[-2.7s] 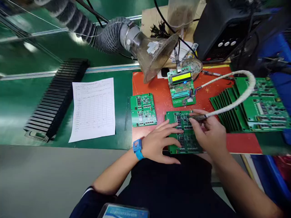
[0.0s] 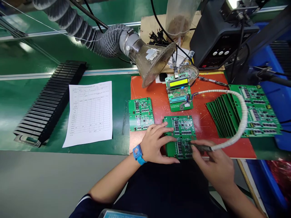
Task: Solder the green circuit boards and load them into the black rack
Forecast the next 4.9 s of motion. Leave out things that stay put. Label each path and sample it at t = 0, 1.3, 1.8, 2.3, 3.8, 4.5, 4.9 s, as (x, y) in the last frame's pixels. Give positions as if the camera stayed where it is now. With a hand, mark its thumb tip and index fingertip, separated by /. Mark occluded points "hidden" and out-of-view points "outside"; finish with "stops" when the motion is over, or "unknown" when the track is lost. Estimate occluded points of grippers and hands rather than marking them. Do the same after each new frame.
probe with white wrapped cable: (205, 148) (202, 147) (202, 147) (203, 147) (197, 122) stops
left hand: (181, 166)/(175, 140) (172, 142)/(174, 132) (170, 131)/(167, 114) (171, 131)/(168, 117) (148, 116)/(148, 108) (177, 154)/(175, 137) (167, 143)/(171, 143)
right hand: (194, 146)/(194, 143) (194, 148)/(193, 143) (195, 148)/(194, 143) (195, 149)/(194, 144) (188, 125)/(189, 116) (188, 124)/(189, 120) (188, 124)/(188, 120)

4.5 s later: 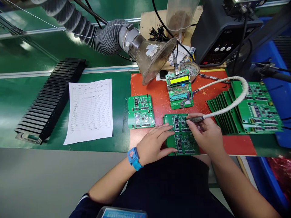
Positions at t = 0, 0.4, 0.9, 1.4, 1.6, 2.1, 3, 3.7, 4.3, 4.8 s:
probe with white wrapped cable: (197, 119) (197, 119) (196, 119) (196, 119) (195, 120) (195, 120) (206, 143) (203, 143) stops
left hand: (176, 151)/(175, 134) (167, 140)/(171, 140) (178, 157)/(175, 152) (178, 162)/(174, 147) (176, 151)/(174, 140) (174, 133)/(175, 129) (178, 138)/(177, 129) (181, 158)/(179, 138) (170, 130)/(176, 124) (169, 127)/(164, 112)
right hand: (188, 122)/(189, 117) (188, 122)/(188, 118) (187, 122)/(188, 118) (188, 122)/(188, 117) (188, 122)/(188, 118) (187, 122)/(188, 119) (195, 144)/(195, 138) (193, 143)/(193, 139) (195, 144)/(195, 141) (194, 145)/(194, 140)

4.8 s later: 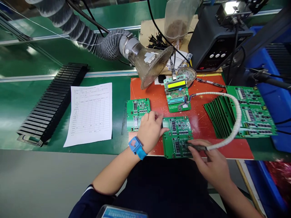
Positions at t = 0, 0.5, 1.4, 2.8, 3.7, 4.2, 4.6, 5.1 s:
probe with white wrapped cable: (200, 148) (200, 148) (200, 148) (200, 147) (206, 144) (199, 121) (194, 123) (192, 123)
green circuit board: (178, 137) (178, 137) (178, 137) (178, 137) (178, 136) (142, 117) (141, 114) (139, 115)
left hand: (167, 130)/(162, 115) (168, 130)/(163, 118) (168, 129)/(163, 118) (169, 129)/(163, 118) (169, 129)/(165, 120) (130, 105)/(130, 97) (129, 105)/(125, 98) (174, 161)/(173, 141)
right hand: (191, 148)/(191, 144) (192, 147)/(192, 144) (192, 147)/(191, 144) (192, 147)/(191, 144) (196, 146)/(195, 141) (189, 123)/(190, 118) (186, 125)/(186, 120) (184, 125)/(185, 120)

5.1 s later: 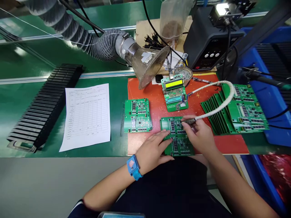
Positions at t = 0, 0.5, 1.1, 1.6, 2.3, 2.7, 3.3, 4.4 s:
left hand: (174, 160)/(172, 140) (174, 159)/(172, 140) (176, 163)/(172, 153) (173, 157)/(173, 154) (171, 135)/(170, 131) (171, 136)/(171, 131) (176, 159)/(174, 139) (176, 159)/(174, 139)

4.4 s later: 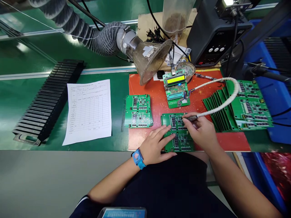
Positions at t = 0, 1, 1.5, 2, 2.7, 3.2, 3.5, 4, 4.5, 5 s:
probe with white wrapped cable: (192, 118) (192, 118) (192, 118) (207, 133) (198, 140) stops
right hand: (184, 120)/(184, 117) (184, 120)/(184, 117) (184, 120)/(184, 118) (193, 135)/(194, 130) (190, 141)/(189, 137) stops

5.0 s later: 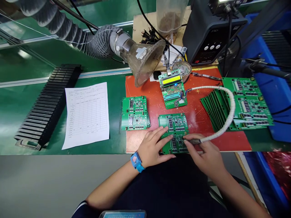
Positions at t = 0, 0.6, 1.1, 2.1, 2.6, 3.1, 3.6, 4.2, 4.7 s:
probe with white wrapped cable: (195, 141) (195, 141) (196, 140) (190, 119) (187, 120) stops
green circuit board: (174, 133) (174, 133) (174, 133) (136, 113) stops
left hand: (176, 158)/(172, 136) (176, 157)/(172, 136) (176, 159)/(173, 137) (135, 130)/(134, 115) (150, 141)/(145, 123) (171, 159)/(171, 148) (174, 158)/(171, 150) (173, 157)/(172, 152) (174, 159)/(172, 152)
right hand: (188, 141)/(186, 139) (188, 141)/(186, 139) (189, 141)/(187, 138) (182, 121)/(182, 116) (180, 122)/(179, 118) stops

